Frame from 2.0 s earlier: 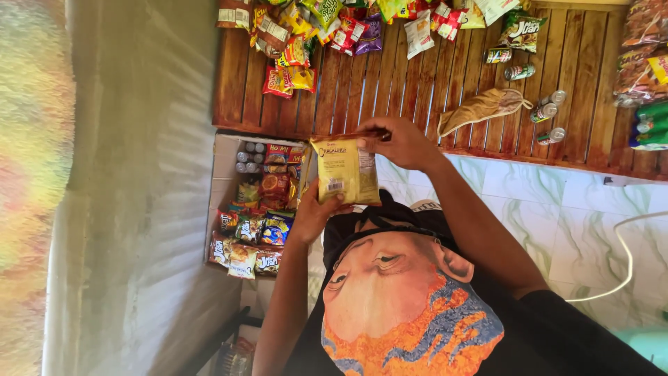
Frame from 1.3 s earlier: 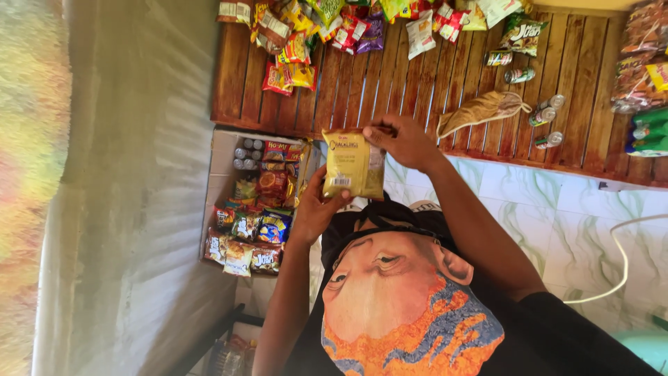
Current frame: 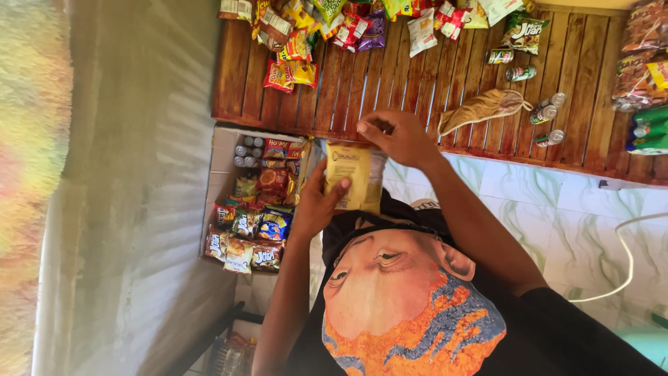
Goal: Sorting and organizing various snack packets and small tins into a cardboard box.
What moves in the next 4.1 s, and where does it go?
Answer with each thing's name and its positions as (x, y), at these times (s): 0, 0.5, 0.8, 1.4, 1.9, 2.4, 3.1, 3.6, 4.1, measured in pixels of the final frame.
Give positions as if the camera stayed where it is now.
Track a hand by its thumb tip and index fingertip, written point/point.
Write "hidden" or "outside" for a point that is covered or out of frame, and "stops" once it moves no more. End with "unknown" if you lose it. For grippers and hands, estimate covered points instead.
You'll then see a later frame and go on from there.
yellow Cracklings snack packet: (354, 175) (351, 158) (352, 145) (330, 160) (344, 179) (336, 173) (320, 197) (306, 219) (280, 228)
left hand: (346, 181)/(334, 157) (354, 188)/(337, 161) (344, 183)/(327, 162) (296, 172)/(299, 170) (292, 159)/(313, 168) (286, 165)/(309, 165) (277, 187)/(309, 193) (294, 230)/(273, 225) (279, 252)/(254, 248)
right hand: (361, 126)/(365, 122) (365, 124)/(369, 123) (372, 116)/(373, 111) (370, 159)/(370, 152) (365, 141)/(371, 154) (347, 149)/(357, 163) (317, 175)/(329, 188) (289, 195)/(294, 197) (280, 191)/(281, 195)

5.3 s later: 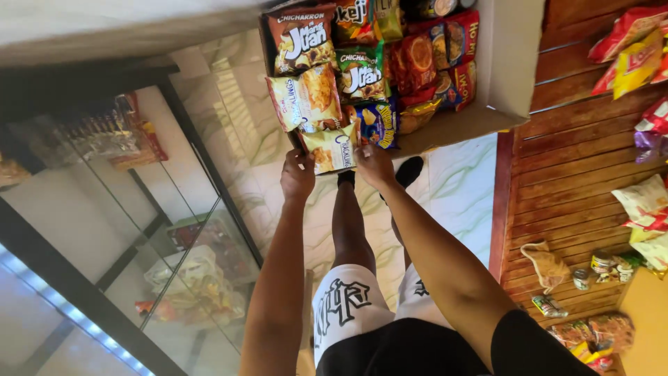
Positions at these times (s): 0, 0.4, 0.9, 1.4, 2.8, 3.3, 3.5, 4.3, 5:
yellow Cracklings snack packet: (330, 147) (325, 138) (337, 154) (335, 159) (317, 147) (304, 158) (277, 181) stops
left hand: (312, 155)/(299, 151) (313, 147)/(288, 134) (331, 134)/(308, 102) (327, 136)/(308, 107) (328, 163)/(295, 133) (312, 182)/(278, 150) (272, 229)/(247, 208) (307, 287)/(324, 285) (460, 311)/(452, 295)
right hand: (355, 148)/(357, 154) (354, 136)/(354, 131) (324, 77)/(320, 53) (372, 102)/(394, 82) (358, 150)/(378, 124) (372, 158)/(376, 144) (387, 203)/(393, 188) outside/(481, 373) outside

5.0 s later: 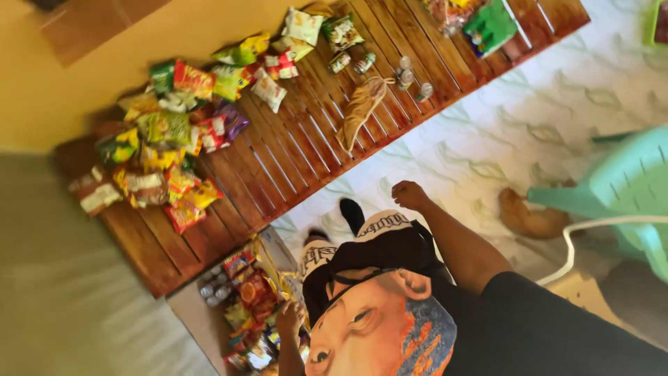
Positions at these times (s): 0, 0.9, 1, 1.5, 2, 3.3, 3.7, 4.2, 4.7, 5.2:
green Young's Town sardine tin: (364, 64) (364, 64) (364, 64) (350, 89) (326, 171) (246, 364) outside outside outside outside
left hand: (293, 299)/(293, 294) (333, 140)/(330, 142) (339, 129)/(337, 132) (335, 94)/(340, 96) (315, 174)/(321, 180) outside outside outside outside/(233, 373) outside/(233, 370)
right hand: (392, 195)/(390, 193) (381, 128)/(384, 133) (373, 119)/(378, 122) (353, 93)/(360, 80) (328, 170)/(334, 158) (254, 361)/(261, 353) outside outside outside outside

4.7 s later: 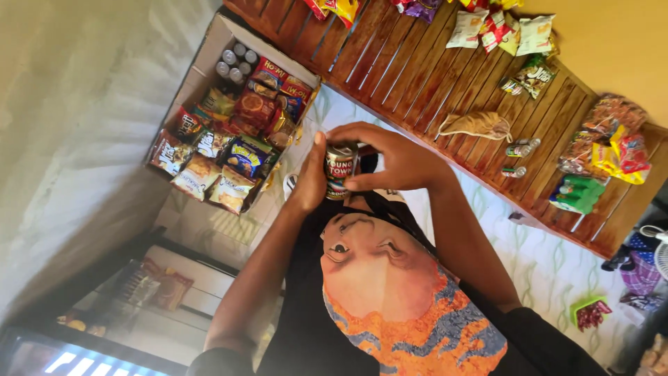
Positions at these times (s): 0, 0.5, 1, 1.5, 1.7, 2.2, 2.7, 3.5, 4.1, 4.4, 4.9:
green Young's Town sardine tin: (340, 170) (348, 162) (341, 147) (326, 150) (328, 150) (332, 154) (334, 140) (339, 166) (365, 164) (403, 178) (443, 176)
left hand: (317, 137)/(349, 148) (330, 137)/(360, 146) (326, 138)/(343, 131) (318, 126)/(337, 130) (316, 130)/(332, 129) (321, 131)/(341, 136) (337, 139)/(330, 126) (347, 155)/(358, 169) (381, 175)/(360, 143) (406, 181)/(386, 149) (425, 179)/(396, 154)
right hand: (350, 179)/(335, 143) (359, 177)/(353, 144) (353, 165)/(353, 140) (344, 150)/(346, 137) (345, 139)/(350, 128) (347, 142)/(354, 133) (363, 133)/(360, 116) (366, 148)/(356, 135) (378, 162)/(371, 148) (404, 170)/(397, 162) (414, 166)/(402, 157)

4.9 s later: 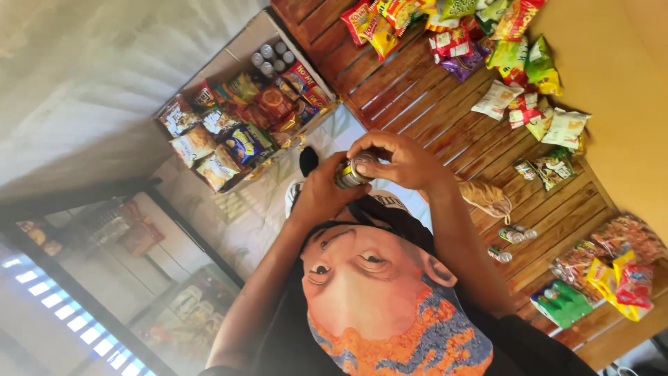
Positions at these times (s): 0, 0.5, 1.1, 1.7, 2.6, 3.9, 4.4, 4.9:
green Young's Town sardine tin: (355, 170) (353, 160) (325, 91) (311, 36) (314, 38) hidden hidden hidden
left hand: (369, 189)/(354, 157) (365, 179)/(347, 146) (324, 95)/(331, 94) (311, 40)/(312, 42) (319, 41)/(312, 39) (304, 79)/(308, 86) (301, 141)/(299, 143) (321, 124)/(318, 126)
right hand: (360, 170)/(352, 158) (356, 156)/(348, 145) (328, 83)/(320, 63) (310, 37)/(312, 6) (318, 44)/(318, 28) (314, 50)/(313, 44) (361, 147)/(360, 147) (384, 138)/(382, 139)

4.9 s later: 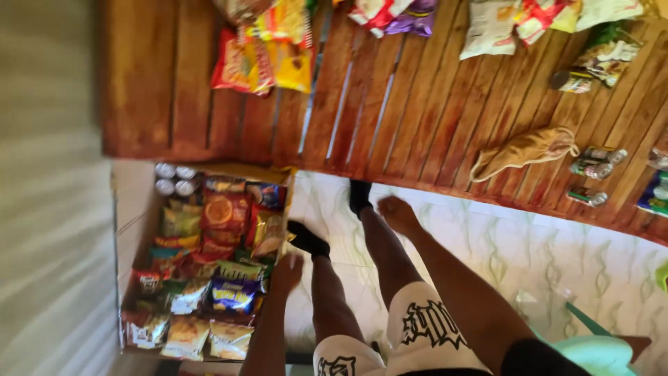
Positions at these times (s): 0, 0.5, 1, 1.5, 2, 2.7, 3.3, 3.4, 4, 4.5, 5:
red Okeji snack packet: (378, 13) outside (360, 96) (338, 259) outside outside outside outside outside outside outside
left hand: (301, 254)/(299, 253) (357, 63)/(350, 50) (343, 92)/(341, 81) (288, 241)/(310, 235) outside/(294, 345) outside outside outside outside outside outside
right hand: (380, 204)/(379, 204) (381, 15)/outside (360, 109)/(359, 103) (358, 265)/(342, 255) outside outside outside outside outside outside outside

